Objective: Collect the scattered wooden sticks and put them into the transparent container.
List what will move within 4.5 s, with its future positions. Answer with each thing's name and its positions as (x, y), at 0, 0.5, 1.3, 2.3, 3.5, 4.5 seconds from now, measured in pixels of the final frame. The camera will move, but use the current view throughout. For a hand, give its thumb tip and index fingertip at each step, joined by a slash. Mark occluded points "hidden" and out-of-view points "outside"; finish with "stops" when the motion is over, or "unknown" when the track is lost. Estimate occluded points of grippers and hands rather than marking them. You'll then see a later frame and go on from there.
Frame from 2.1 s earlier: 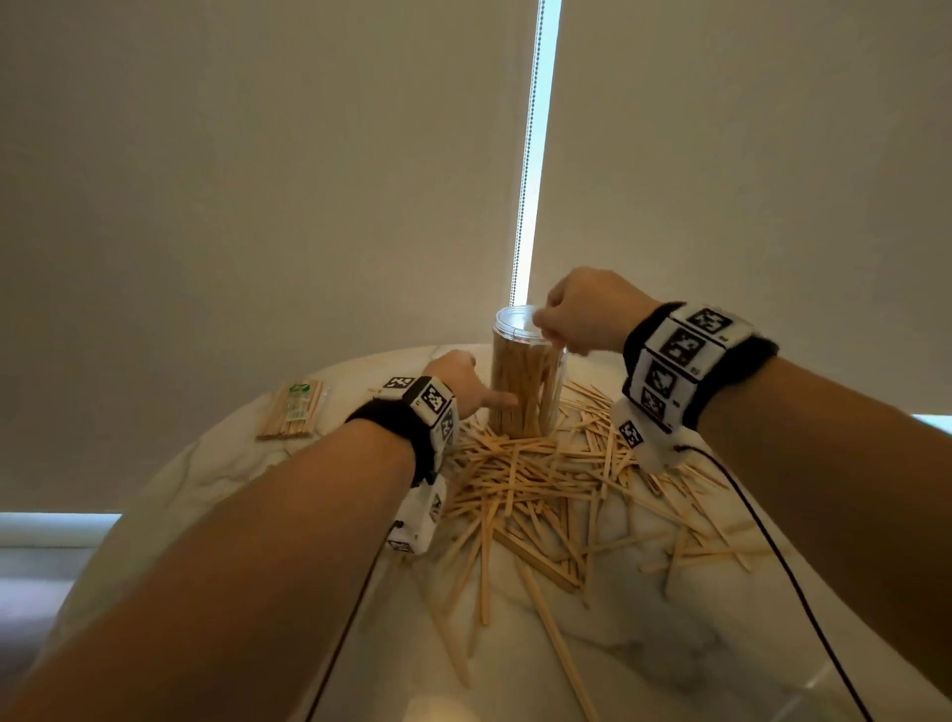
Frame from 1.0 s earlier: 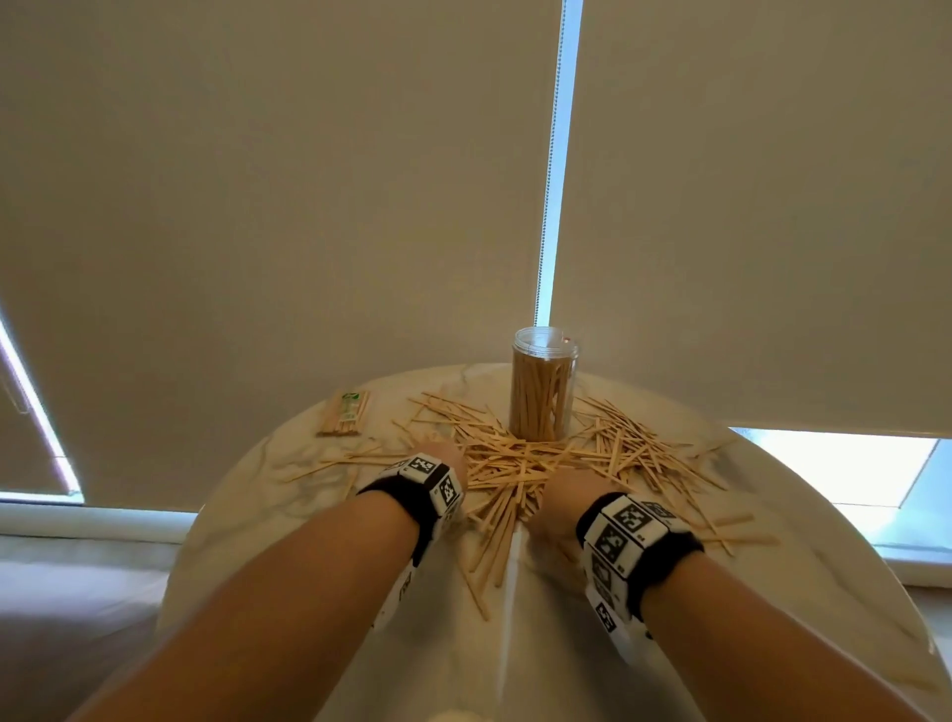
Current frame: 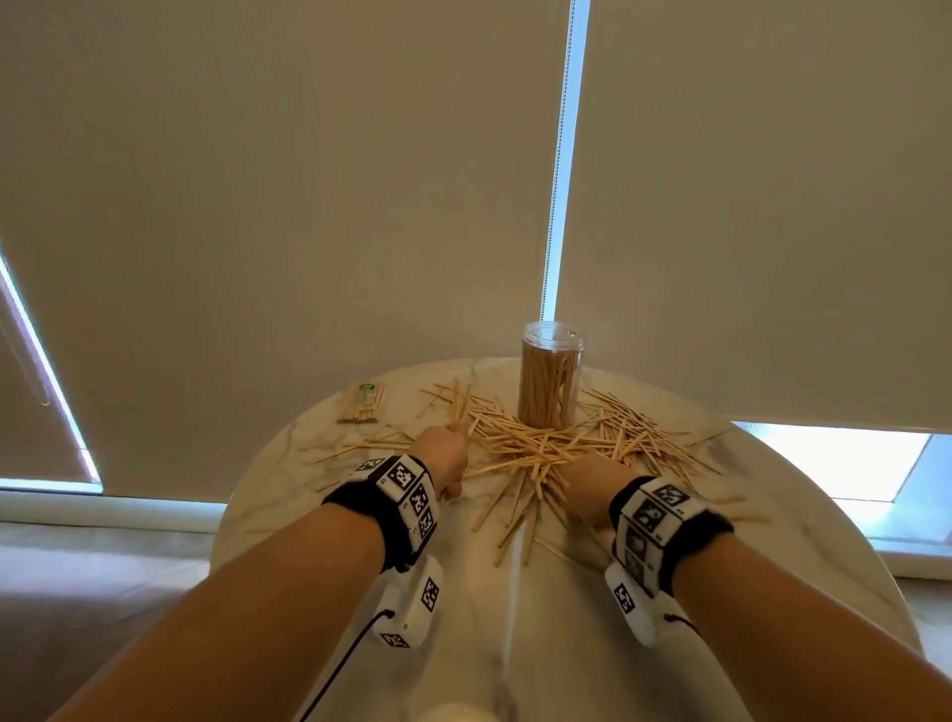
bundle of wooden sticks: (458, 411) (475, 411) (468, 407) (494, 394) (459, 384) (478, 427)
left hand: (463, 428)/(472, 451) (501, 407)/(481, 444) (472, 393)/(497, 423) (509, 391)/(528, 415) (467, 379)/(476, 410) (468, 383)/(480, 391)
right hand: (570, 492)/(576, 501) (568, 463)/(568, 483) (519, 470)/(511, 476) (538, 412)/(534, 412) (481, 472)/(492, 475) (495, 421)/(509, 439)

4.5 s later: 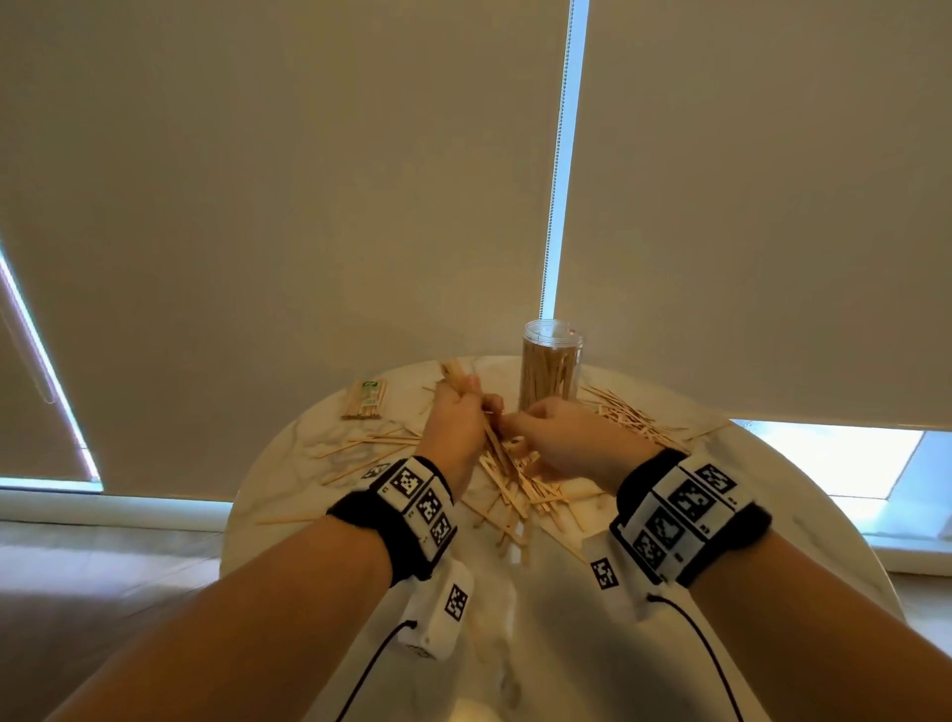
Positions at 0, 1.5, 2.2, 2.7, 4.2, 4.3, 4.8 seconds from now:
bundle of wooden sticks: (482, 420) (563, 323) (557, 350) (552, 357) hidden hidden hidden
left hand: (471, 377)/(483, 385) (573, 352)/(515, 308) (565, 359)/(528, 319) (561, 363)/(527, 319) (364, 505)/(352, 501) (384, 484)/(375, 480) (403, 506)/(401, 504)
right hand: (498, 413)/(512, 431) (552, 329)/(587, 308) (551, 332)/(562, 327) (547, 330)/(556, 331) (561, 580)/(586, 571) (573, 581)/(591, 589) (459, 576)/(476, 583)

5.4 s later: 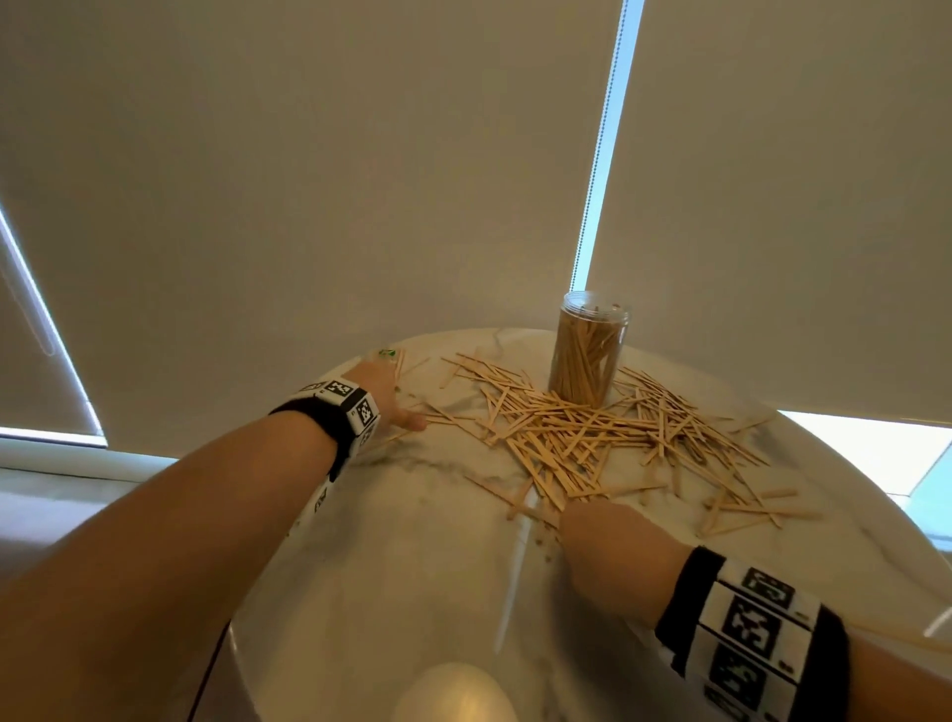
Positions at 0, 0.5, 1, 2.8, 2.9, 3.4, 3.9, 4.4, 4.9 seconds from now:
bundle of wooden sticks: hidden hidden hidden (562, 402) (541, 395) (489, 373) (489, 361) (508, 356) (560, 382)
pile of loose wooden sticks: (595, 427) (576, 425) (588, 416) (660, 416) stops
left hand: (433, 428)/(389, 391) (430, 430)/(425, 433) (471, 462)/(452, 459) (577, 353)/(546, 404) (588, 364)/(559, 409) (492, 349)/(503, 366) (488, 333)/(493, 339) (533, 305)/(525, 345) (594, 389)/(561, 405)
right hand: (573, 549)/(574, 549) (596, 458)/(614, 480) (526, 464)/(577, 465) (563, 419)/(552, 424) (539, 430)/(522, 445) (520, 448)/(520, 451) (531, 408)/(540, 405) (527, 457)/(532, 459) (596, 296)/(584, 276)

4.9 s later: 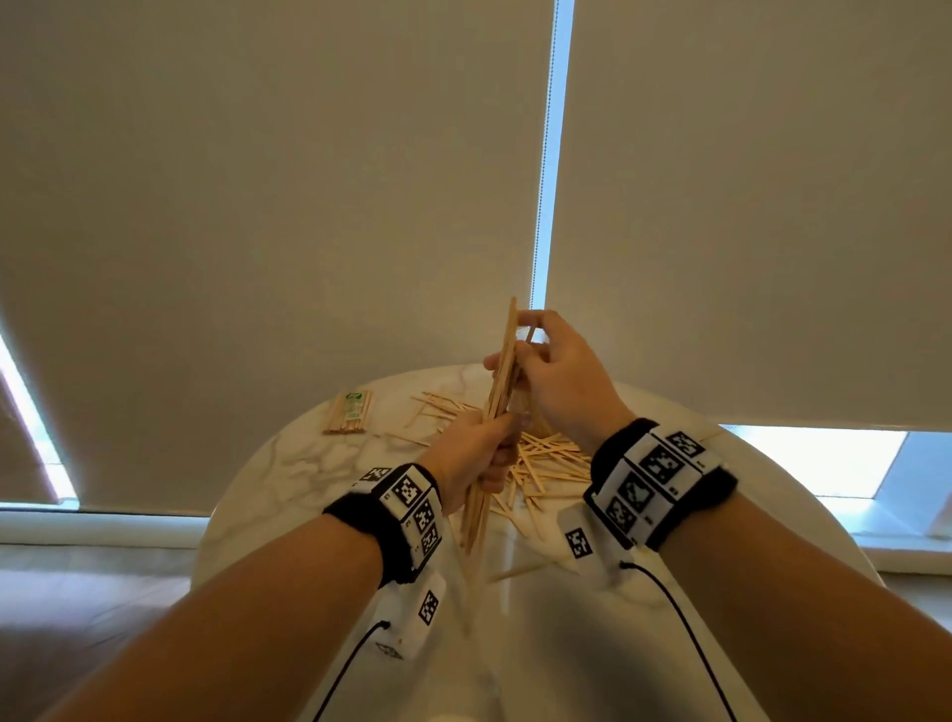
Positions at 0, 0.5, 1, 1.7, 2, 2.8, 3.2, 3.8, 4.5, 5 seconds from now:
bundle of wooden sticks: (495, 417) (499, 462) (455, 412) (471, 435) (452, 414) (515, 438) (498, 468) (526, 430) (536, 397) (514, 419)
left hand: (528, 421)/(497, 438) (535, 421)/(526, 435) (452, 331)/(453, 368) (494, 366)/(500, 396) (447, 344)/(468, 378) (503, 411)/(528, 442) (502, 393)/(523, 424) (500, 404)/(521, 422) (494, 381)/(530, 460) (473, 385)/(480, 414)
right hand: (519, 338)/(509, 321) (506, 345)/(490, 339) (477, 501)/(477, 525) (481, 464)/(488, 484) (474, 502)/(477, 502) (518, 388)/(534, 412) (509, 405)/(547, 445) (564, 396)/(579, 434) (579, 375)/(579, 423) (550, 384)/(564, 437)

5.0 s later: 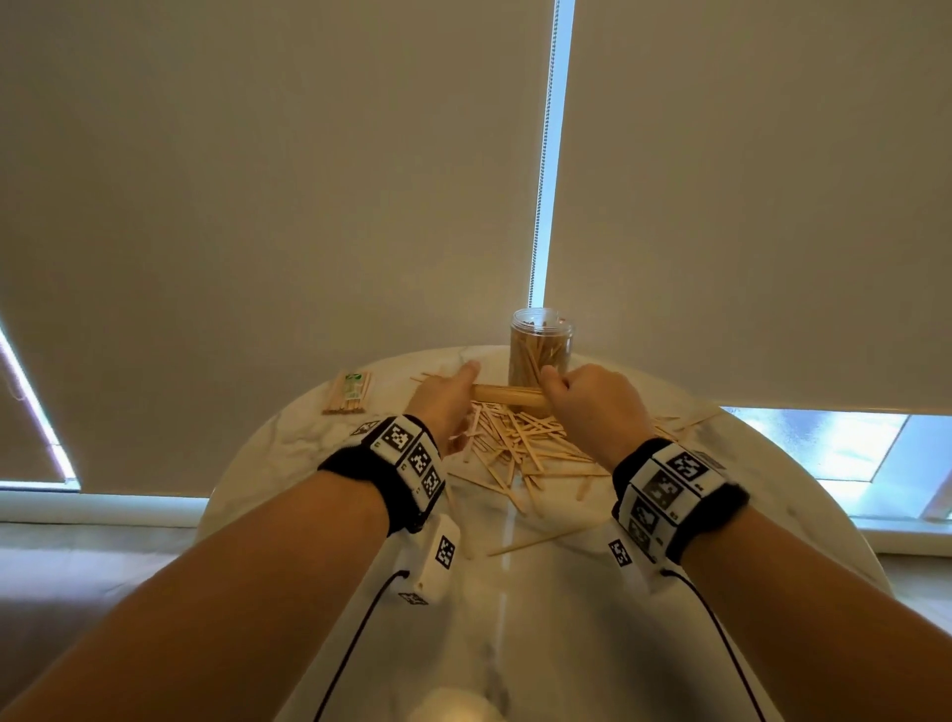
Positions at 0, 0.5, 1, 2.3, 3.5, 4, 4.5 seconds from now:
bundle of wooden sticks: (513, 397) (539, 382) (559, 307) (548, 344) hidden hidden hidden
few wooden sticks: hidden hidden hidden hidden (556, 538) (552, 501) (479, 529)
small bunch of wooden sticks: hidden hidden hidden hidden (696, 506) (687, 503) (677, 500)
left hand: (472, 364)/(479, 393) (499, 340)/(518, 377) (574, 343)/(511, 296) (562, 355)/(520, 306) (534, 543)/(513, 530) (552, 518)/(567, 517) (472, 468)/(460, 478)
right hand: (550, 362)/(563, 415) (571, 344)/(588, 384) (563, 265)/(586, 273) (532, 317)/(538, 325) (748, 598)/(750, 584) (634, 499)/(633, 494) (704, 489)/(686, 460)

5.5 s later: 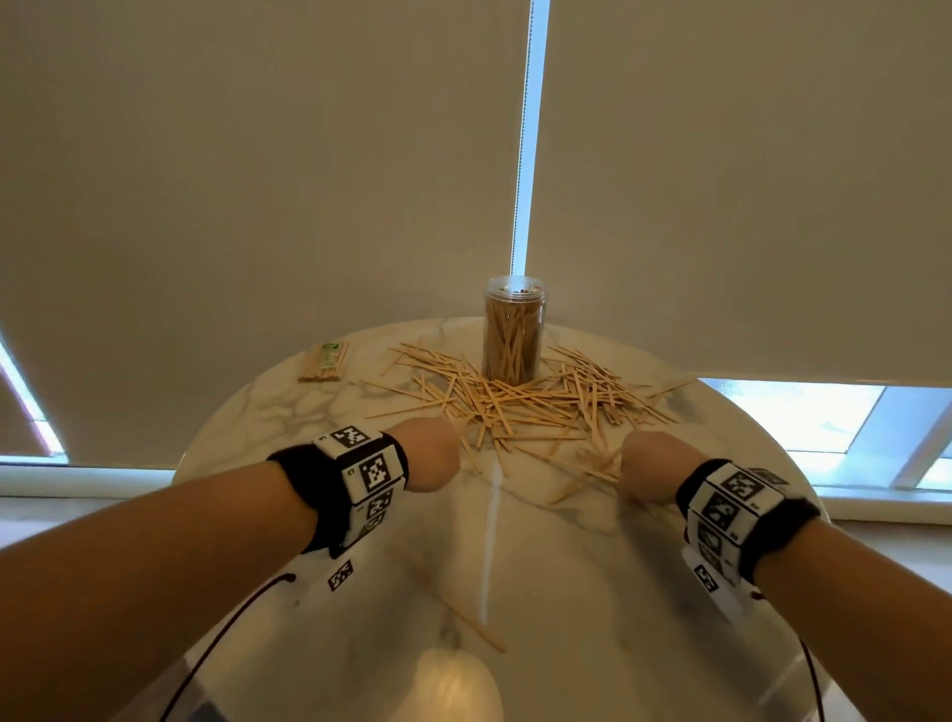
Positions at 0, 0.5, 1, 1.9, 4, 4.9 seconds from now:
pile of loose wooden sticks: (524, 397) (524, 397) (524, 397) (524, 397) (524, 397) (515, 415)
few wooden sticks: (464, 454) (481, 543) (463, 533) (479, 497) hidden hidden
small bunch of wooden sticks: (595, 469) (582, 485) (576, 493) (552, 453) (388, 318) hidden
left hand: (459, 448)/(442, 456) (469, 559)/(457, 555) (447, 542)/(430, 531) (543, 403)/(525, 465) (379, 346)/(373, 352) (492, 400)/(450, 391)
right hand: (622, 475)/(631, 476) (544, 469)/(611, 491) (583, 494)/(597, 493) (547, 447)/(542, 452) (649, 363)/(665, 375) (544, 421)/(585, 433)

